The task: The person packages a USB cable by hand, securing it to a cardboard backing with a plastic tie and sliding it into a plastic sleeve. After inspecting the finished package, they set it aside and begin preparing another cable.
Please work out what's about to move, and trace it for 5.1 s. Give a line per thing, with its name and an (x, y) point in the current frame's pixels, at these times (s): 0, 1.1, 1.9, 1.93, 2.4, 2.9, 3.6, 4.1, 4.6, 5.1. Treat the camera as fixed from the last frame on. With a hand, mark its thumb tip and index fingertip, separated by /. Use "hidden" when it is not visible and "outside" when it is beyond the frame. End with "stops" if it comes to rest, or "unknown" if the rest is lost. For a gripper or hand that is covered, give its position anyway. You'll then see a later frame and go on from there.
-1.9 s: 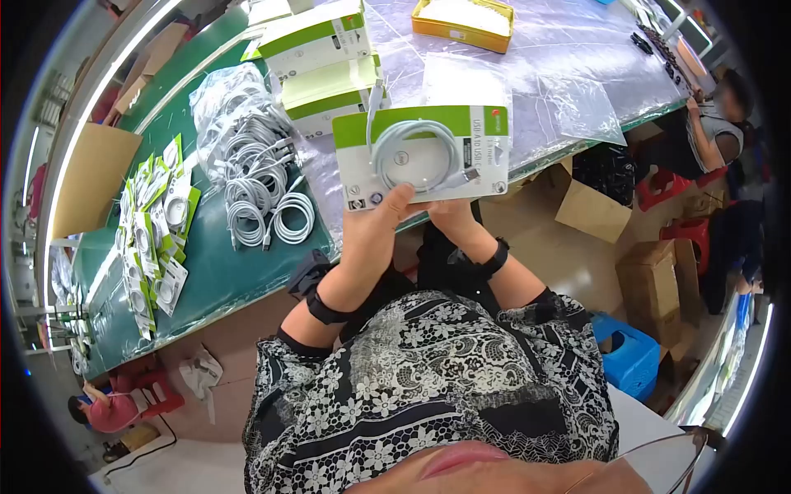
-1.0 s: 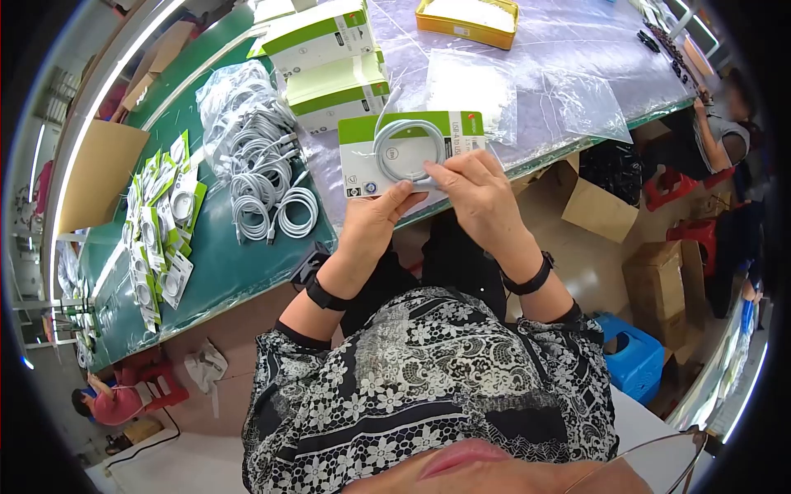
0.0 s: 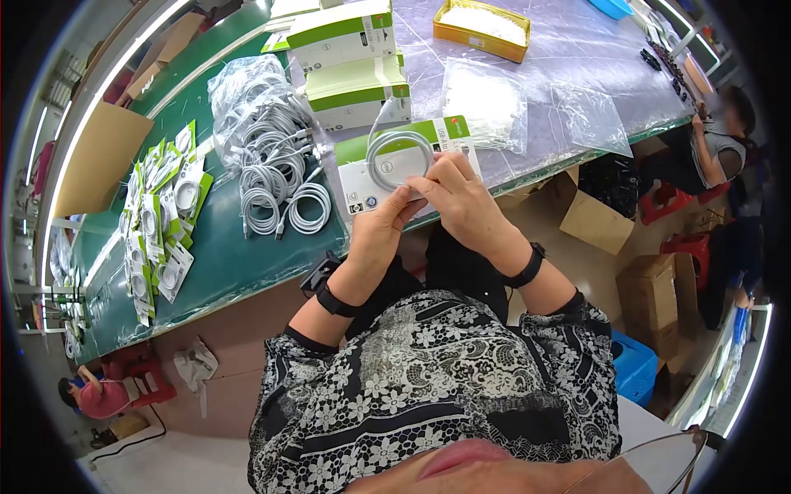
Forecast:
green and white backing card: (405, 164) (406, 166) (407, 165) (409, 168) (424, 188) (415, 154) (415, 166) stops
coiled white USB cable: (399, 161) (396, 166) (405, 169) (406, 172) (422, 200) (420, 163) stops
left hand: (405, 189)/(406, 174) (389, 193)/(395, 178) (353, 173)/(376, 162) (351, 172)/(376, 161) (385, 179)/(391, 189) (396, 179)/(401, 175) (402, 188)/(399, 171) (418, 191)/(417, 185) (408, 185)/(410, 179) (394, 186)/(397, 178)
right hand: (434, 194)/(412, 180) (422, 181)/(416, 171) (442, 166)/(428, 162) (443, 166)/(428, 162) (451, 174)/(440, 167) (424, 199)/(418, 180) (425, 185)/(421, 173) (440, 162)/(434, 154) (431, 184)/(426, 175) (429, 185)/(427, 177)

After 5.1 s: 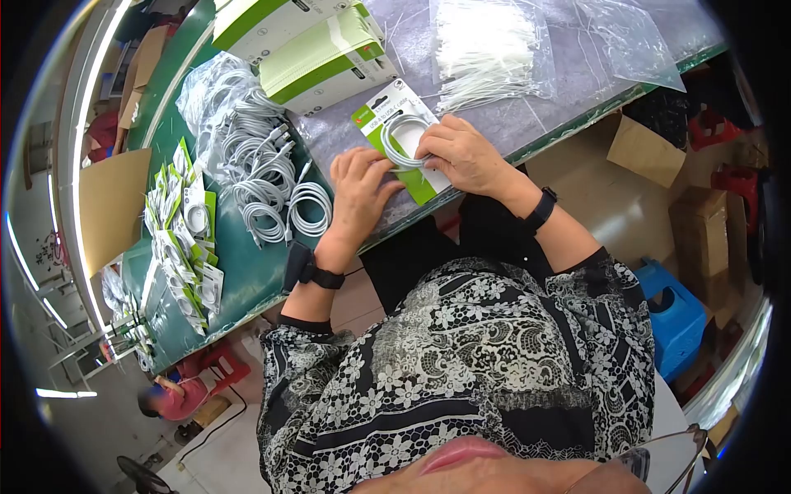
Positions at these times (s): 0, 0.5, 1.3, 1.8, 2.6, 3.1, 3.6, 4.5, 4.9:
green and white backing card: (408, 138) (406, 148) (406, 147) (403, 170) (342, 255) (364, 259) (377, 223) (364, 154) (326, 142)
coiled white USB cable: (407, 140) (406, 148) (418, 157) (411, 167) (370, 260) (385, 258) (401, 221) (388, 151) (332, 141)
left hand: (388, 173)/(388, 164) (383, 186)/(385, 179) (394, 172)/(397, 154) (382, 195)/(396, 171) (351, 273)/(349, 246) (373, 277)/(367, 253) (374, 248)/(375, 225) (361, 190)/(353, 164) (326, 179)/(318, 159)
right hand: (431, 164)/(425, 157) (431, 171)/(425, 166) (458, 177)/(435, 168) (438, 215)/(418, 204) (410, 294)/(390, 298) (410, 291)/(400, 296) (420, 250)/(415, 254) (460, 165)/(474, 139) (499, 109)/(505, 102)

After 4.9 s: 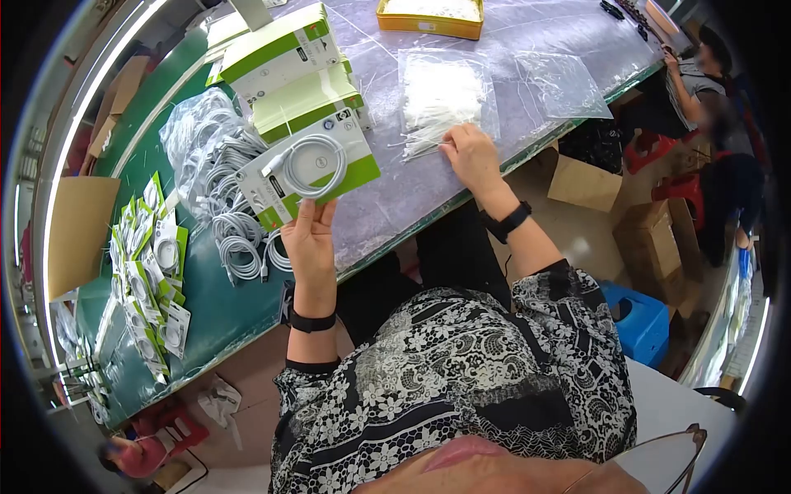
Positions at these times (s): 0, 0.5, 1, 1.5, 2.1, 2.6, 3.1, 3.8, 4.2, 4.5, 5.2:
green and white backing card: (308, 167) (313, 150) (323, 138) (287, 144) (292, 145) (293, 148) (292, 148) (321, 148) (323, 155) (322, 153) (365, 231)
coiled white USB cable: (313, 165) (319, 148) (316, 144) (299, 153) (275, 167) (276, 169) (276, 168) (325, 148) (335, 153) (334, 149) hidden
white plastic zip tie: hidden (416, 152) (350, 188) (322, 183) (317, 182) (315, 185) (336, 184) (361, 184) (341, 194) (336, 193) (423, 175)
left hand: (305, 199)/(299, 182) (307, 185)/(303, 172) (301, 181)/(314, 169) (295, 187)/(300, 174) (300, 189)/(305, 177) (300, 192)/(305, 179) (300, 192)/(305, 180) (311, 189)/(324, 173) (317, 196)/(325, 178) (317, 193)/(320, 175) (346, 246)/(318, 220)
right hand: (446, 145)/(450, 138) (430, 156)/(422, 149) (370, 179)/(363, 179) (354, 177)/(351, 173) (345, 182)/(344, 181) (339, 186)/(338, 185) unknown

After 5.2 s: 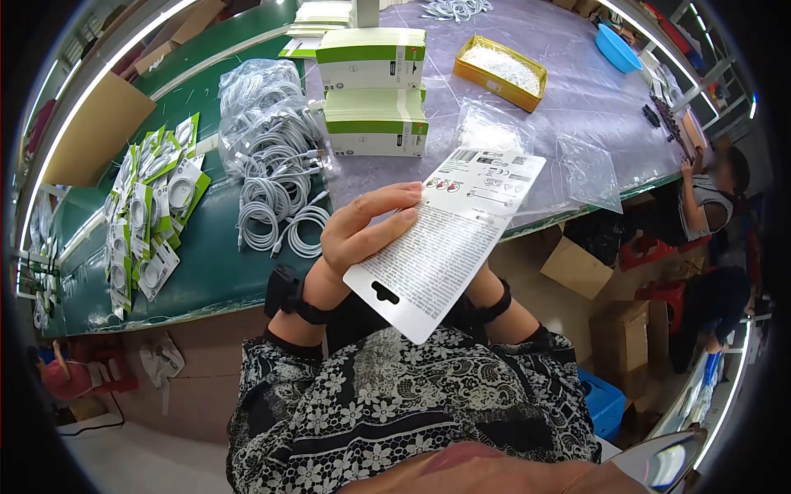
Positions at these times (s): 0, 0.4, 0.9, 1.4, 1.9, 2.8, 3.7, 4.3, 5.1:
green and white backing card: (447, 235) (446, 237) (459, 238) (456, 226) (426, 165) (438, 203) (422, 209) (438, 225) (410, 184)
coiled white USB cable: hidden hidden hidden hidden (448, 175) (455, 195) (439, 208) (431, 198) (422, 185)
white plastic zip tie: (476, 211) (478, 218) (548, 223) (512, 214) (456, 201) (443, 189) (444, 199) (444, 205) (416, 213)
left hand: (421, 243)/(416, 212) (422, 244)/(418, 213) (429, 247)/(425, 214) (433, 232)/(431, 207) (414, 201)/(413, 181) (415, 217)/(413, 195) (410, 222)/(404, 200) (413, 238)/(411, 218) (388, 209)/(399, 198)
right hand: (423, 236)/(416, 217) (416, 253)/(402, 225) (438, 234)/(399, 234) (456, 225)/(436, 221) (472, 211)/(482, 206) (448, 210)/(449, 197) (431, 220)/(429, 204) (429, 220)/(442, 201) (410, 215)/(408, 196)

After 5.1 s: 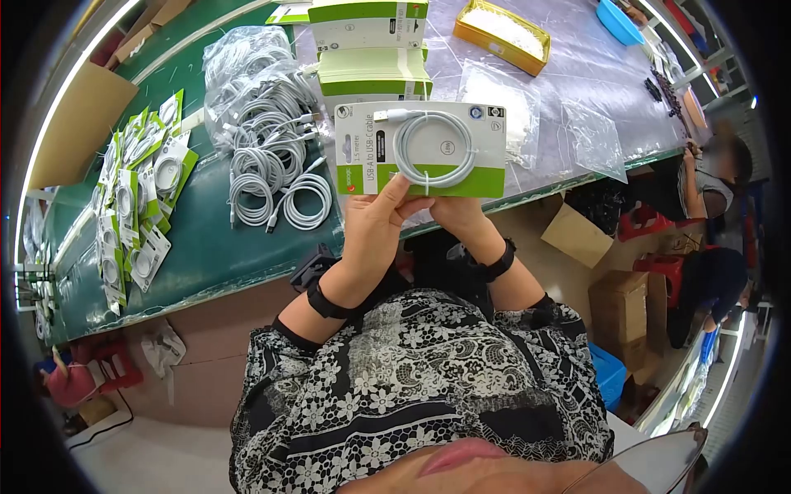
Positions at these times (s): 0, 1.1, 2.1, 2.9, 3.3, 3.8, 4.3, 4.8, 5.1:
green and white backing card: (420, 148) (387, 142) (401, 143) (397, 136) (401, 125) (407, 125) (404, 129) (404, 140) (420, 142)
coiled white USB cable: (434, 149) (398, 141) (412, 148) (413, 151) (417, 150) (420, 149) (418, 152) (412, 155) (423, 155)
white plastic zip tie: (426, 180) (377, 162) (389, 164) hidden hidden hidden hidden hidden hidden
left hand: (398, 176)/(409, 163) (356, 140)/(374, 143) (368, 143)/(383, 144) (397, 160)/(389, 142) (418, 170)/(403, 144) (417, 165)/(406, 142) (417, 169)/(402, 144) (414, 174)/(401, 156) (421, 180)/(409, 162)
right hand: (419, 182)/(417, 161) (451, 156)/(448, 138) (441, 154)/(449, 136) (429, 163)/(438, 147) (434, 162)/(445, 150) (439, 146)/(445, 138) (439, 146)/(439, 139) (441, 157)/(441, 147) (414, 172)/(413, 166)

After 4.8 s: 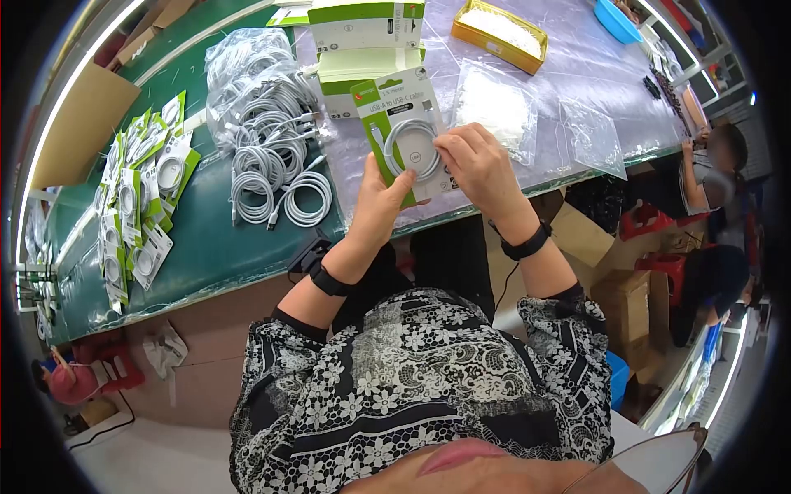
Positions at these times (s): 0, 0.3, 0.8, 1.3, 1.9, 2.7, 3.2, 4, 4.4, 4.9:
green and white backing card: (405, 136) (421, 138) (416, 139) (406, 137) (407, 143) (398, 132) (389, 148) (392, 151) (402, 140) (416, 105)
coiled white USB cable: (413, 151) (424, 150) (421, 155) (412, 153) (413, 157) (410, 156) (405, 172) (395, 161) (404, 145) hidden
white plastic zip tie: hidden hidden hidden hidden hidden hidden hidden (469, 151) (471, 152) (441, 128)
left hand: (415, 169)/(402, 152) (422, 175)/(411, 159) (419, 181)/(407, 164) (414, 176)/(403, 150) (419, 184)/(405, 153) (409, 179)/(397, 151) (409, 185)/(404, 164) (402, 180)/(396, 162) (403, 161)/(401, 148) (398, 128)/(416, 125)
right hand: (442, 152)/(441, 142) (415, 166)/(414, 160) (412, 168)/(410, 162) (449, 135)/(449, 117) (449, 149)/(447, 137) (416, 162)/(421, 146) (415, 179)/(420, 167) (483, 152)/(486, 150) (490, 154)/(493, 152) (461, 148)/(464, 141)

